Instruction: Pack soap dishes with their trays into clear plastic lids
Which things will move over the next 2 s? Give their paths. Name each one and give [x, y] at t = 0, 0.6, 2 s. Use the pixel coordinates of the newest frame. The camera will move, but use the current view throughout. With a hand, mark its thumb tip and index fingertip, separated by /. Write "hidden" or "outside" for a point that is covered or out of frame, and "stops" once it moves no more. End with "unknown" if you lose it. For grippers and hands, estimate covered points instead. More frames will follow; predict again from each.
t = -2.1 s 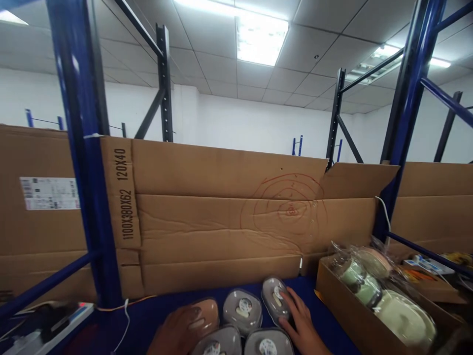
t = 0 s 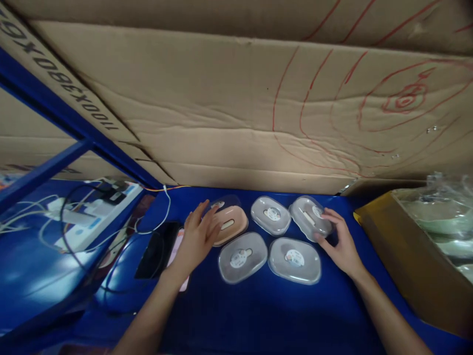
clear plastic lid with sticker: [313, 215] [336, 210] [336, 210]
clear plastic lid with sticker: [242, 256] [247, 256] [228, 195]
clear plastic lid with sticker: [271, 214] [269, 215] [269, 198]
left hand: [219, 224]/[219, 209] [249, 274]/[250, 240] [232, 232]/[235, 224]
right hand: [315, 233]/[321, 218] [281, 231]/[279, 213] [318, 227]/[308, 222]

